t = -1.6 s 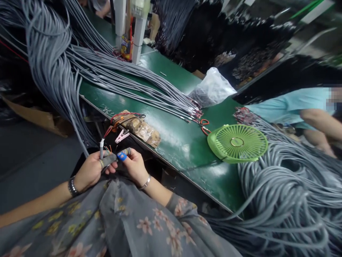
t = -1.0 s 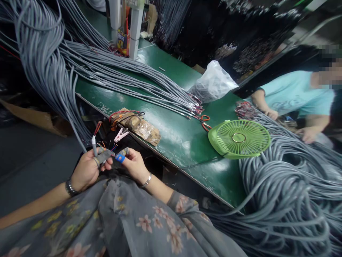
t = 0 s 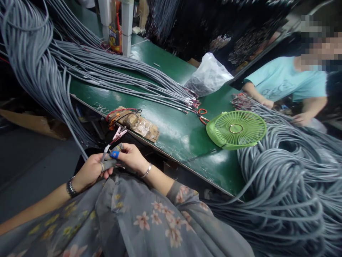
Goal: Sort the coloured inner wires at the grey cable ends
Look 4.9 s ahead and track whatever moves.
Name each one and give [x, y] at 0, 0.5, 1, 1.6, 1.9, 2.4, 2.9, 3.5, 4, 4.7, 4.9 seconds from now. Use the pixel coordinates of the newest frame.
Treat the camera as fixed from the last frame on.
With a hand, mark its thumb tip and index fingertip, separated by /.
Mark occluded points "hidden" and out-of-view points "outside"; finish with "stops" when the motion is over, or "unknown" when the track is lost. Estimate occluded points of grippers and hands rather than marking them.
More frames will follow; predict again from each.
grey cable with coloured inner wires: [104, 158] [105, 160] [101, 160] [100, 160] [96, 157] [96, 157] [94, 156] [94, 156] [93, 152] [100, 146] [100, 146]
left hand: [118, 163]/[110, 168] [118, 165]/[111, 169] [117, 164]/[107, 170] [117, 161]/[108, 169] [114, 157]/[106, 163] [113, 156]/[106, 161] [110, 155]/[105, 158] [111, 155]/[105, 157] [109, 155]/[104, 158] [113, 152]/[110, 155] [113, 153]/[109, 155]
right hand: [105, 156]/[113, 154] [106, 159]/[113, 154] [121, 144]/[123, 149] [106, 154]/[115, 156] [118, 144]/[119, 150] [110, 153]/[116, 154] [107, 159]/[115, 158] [107, 153]/[115, 155] [126, 131]/[120, 143] [122, 123]/[116, 134] [124, 123]/[116, 134]

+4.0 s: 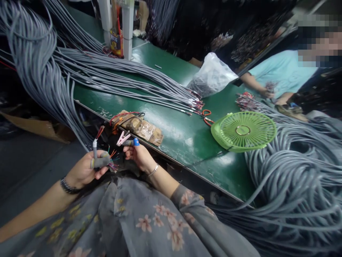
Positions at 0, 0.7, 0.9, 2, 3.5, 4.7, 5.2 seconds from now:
grey cable with coloured inner wires: [97, 158] [104, 151] [104, 151] [103, 152] [101, 154] stops
left hand: [113, 160]/[108, 163] [117, 157]/[113, 160] [117, 158]/[113, 160] [119, 155]/[113, 158] [118, 155]/[112, 159] [117, 158]/[111, 162] [117, 155]/[110, 159]
right hand: [129, 135]/[124, 147] [125, 127]/[119, 138] [127, 127]/[120, 138] [126, 126]/[119, 137] [123, 130]/[120, 137] [125, 128]/[120, 139] [123, 130]/[122, 138]

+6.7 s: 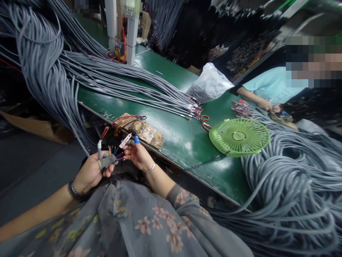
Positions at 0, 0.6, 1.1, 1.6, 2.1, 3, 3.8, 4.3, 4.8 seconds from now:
grey cable with coloured inner wires: [101, 157] [105, 153] [105, 156] [105, 154] [103, 155] [102, 154] [101, 156] [108, 170] [101, 162]
left hand: [120, 159]/[112, 163] [122, 155]/[115, 159] [122, 159]/[114, 163] [123, 154]/[113, 160] [121, 156]/[113, 161] [118, 154]/[112, 155] unknown
right hand: [128, 133]/[124, 144] [125, 132]/[122, 140] [128, 130]/[122, 141] [125, 131]/[122, 140] [129, 130]/[123, 141] [127, 131]/[122, 140] [109, 157]/[118, 155] [116, 172]/[120, 164] [119, 153]/[119, 156]

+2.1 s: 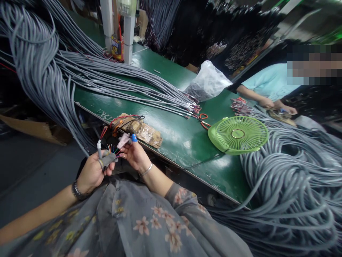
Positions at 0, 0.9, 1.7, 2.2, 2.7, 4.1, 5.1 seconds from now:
grey cable with coloured inner wires: [101, 156] [100, 155] [100, 157] [106, 171] [99, 163] [103, 163] [99, 158]
right hand: [128, 130]/[122, 141] [125, 131]/[120, 141] [108, 158]/[116, 155] [114, 173]/[118, 165] [117, 154]/[117, 157] [108, 159]/[116, 158] [125, 134]/[121, 146]

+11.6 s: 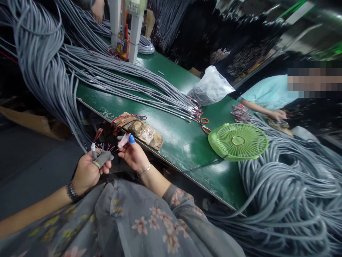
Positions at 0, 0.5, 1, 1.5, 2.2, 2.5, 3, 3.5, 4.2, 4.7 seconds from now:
grey cable with coloured inner wires: [97, 156] [102, 153] [103, 153] [105, 157] [119, 177] [119, 177] [112, 174] [112, 169] [112, 165] [109, 162]
left hand: [112, 157]/[107, 157] [118, 153]/[112, 155] [119, 154]/[113, 156] [117, 152]/[118, 155] [122, 179]/[128, 176] [128, 180]/[129, 175] [124, 178]/[118, 182] [120, 178]/[117, 179] [115, 170]/[116, 171] [119, 164]/[116, 171]
right hand: [125, 132]/[121, 141] [127, 131]/[120, 140] [128, 130]/[121, 140] [133, 144]/[129, 149] [126, 174]/[126, 172] [125, 172]/[124, 175] [121, 169]/[126, 169] [113, 168]/[123, 165] [109, 162]/[120, 164] [116, 160]/[123, 163]

